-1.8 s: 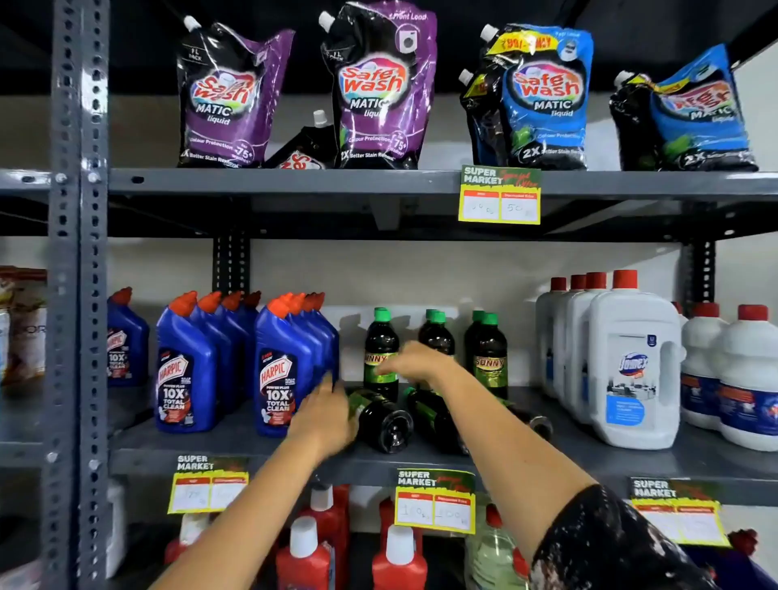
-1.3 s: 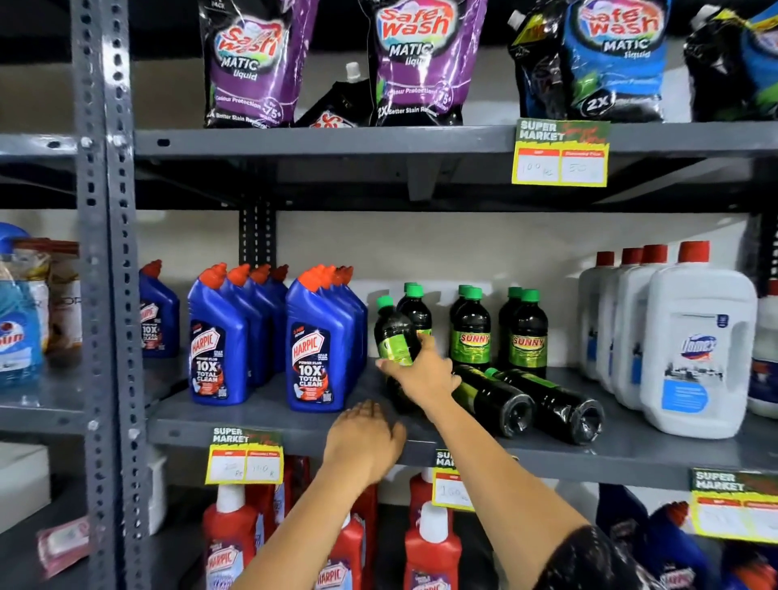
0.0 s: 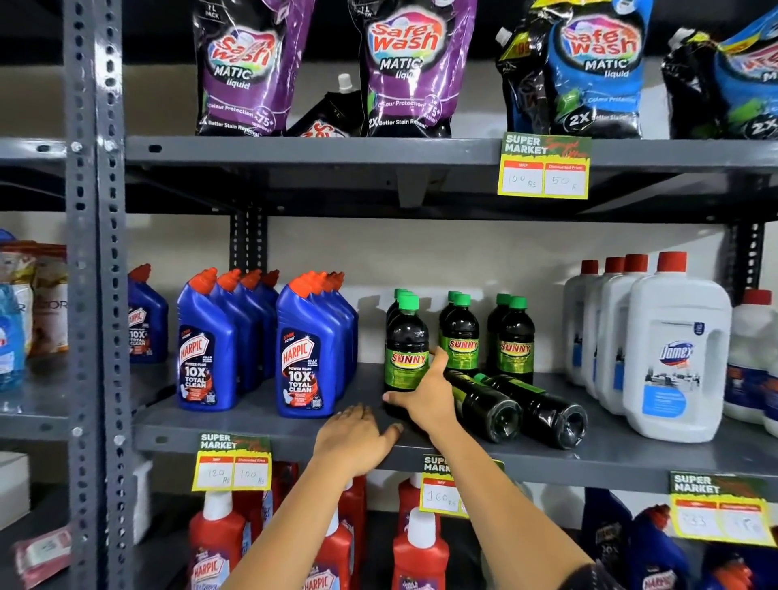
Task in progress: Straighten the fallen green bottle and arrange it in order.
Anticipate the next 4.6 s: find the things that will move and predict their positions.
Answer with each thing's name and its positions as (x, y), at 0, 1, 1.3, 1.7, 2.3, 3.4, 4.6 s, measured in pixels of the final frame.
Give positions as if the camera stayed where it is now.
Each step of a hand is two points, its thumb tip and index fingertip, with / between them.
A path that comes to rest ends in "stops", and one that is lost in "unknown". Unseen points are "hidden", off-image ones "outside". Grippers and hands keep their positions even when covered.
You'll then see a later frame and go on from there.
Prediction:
dark Sunny bottle with green cap: (483, 408) (489, 365) (483, 366) stops
dark Sunny bottle with green cap: (541, 411) (541, 411) (541, 411) (541, 411) (535, 408) (526, 363) (538, 362)
right hand: (382, 399)/(428, 353) (475, 370)/(515, 335) (466, 385)/(514, 338) (451, 383)/(515, 331) (499, 421)/(523, 391) (515, 391)/(571, 356) (519, 403)/(575, 354)

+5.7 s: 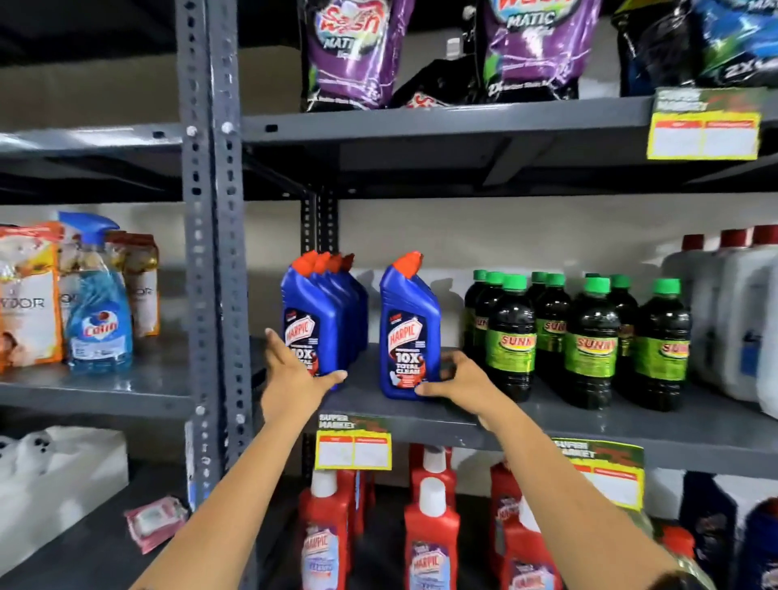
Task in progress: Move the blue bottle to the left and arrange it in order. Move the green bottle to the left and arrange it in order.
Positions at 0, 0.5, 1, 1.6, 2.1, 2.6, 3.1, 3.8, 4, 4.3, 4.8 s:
left hand: (347, 374)/(269, 332) (342, 381)/(267, 342) (340, 381)/(269, 342) (340, 370)/(263, 332) (530, 407)/(490, 366) (535, 408)/(508, 372) (539, 409)/(507, 374) (528, 407)/(504, 375) (527, 408)/(505, 376) (529, 405)/(504, 373) (539, 358)/(485, 316)
right hand: (415, 395)/(434, 365) (404, 406)/(413, 362) (406, 406)/(417, 367) (443, 416)/(452, 380) (579, 405)/(619, 372) (565, 405)/(592, 363) (569, 408)/(596, 369) (569, 408)/(593, 373) (569, 407)/(593, 372) (572, 408)/(594, 373) (635, 406)/(671, 386)

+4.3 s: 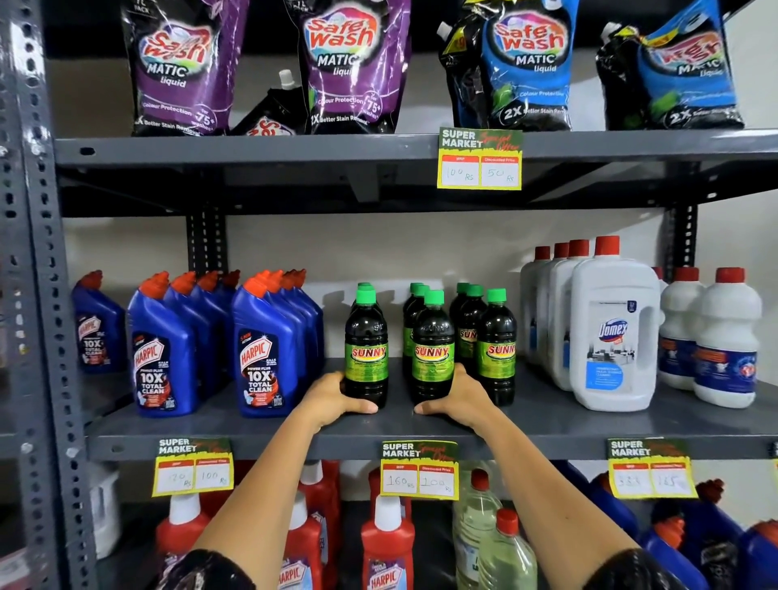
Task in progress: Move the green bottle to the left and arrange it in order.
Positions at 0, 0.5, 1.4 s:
left hand: (377, 412)/(365, 382) (375, 367)/(331, 330) (453, 411)/(417, 373)
right hand: (414, 411)/(444, 376) (467, 404)/(499, 383) (478, 407)/(504, 367)

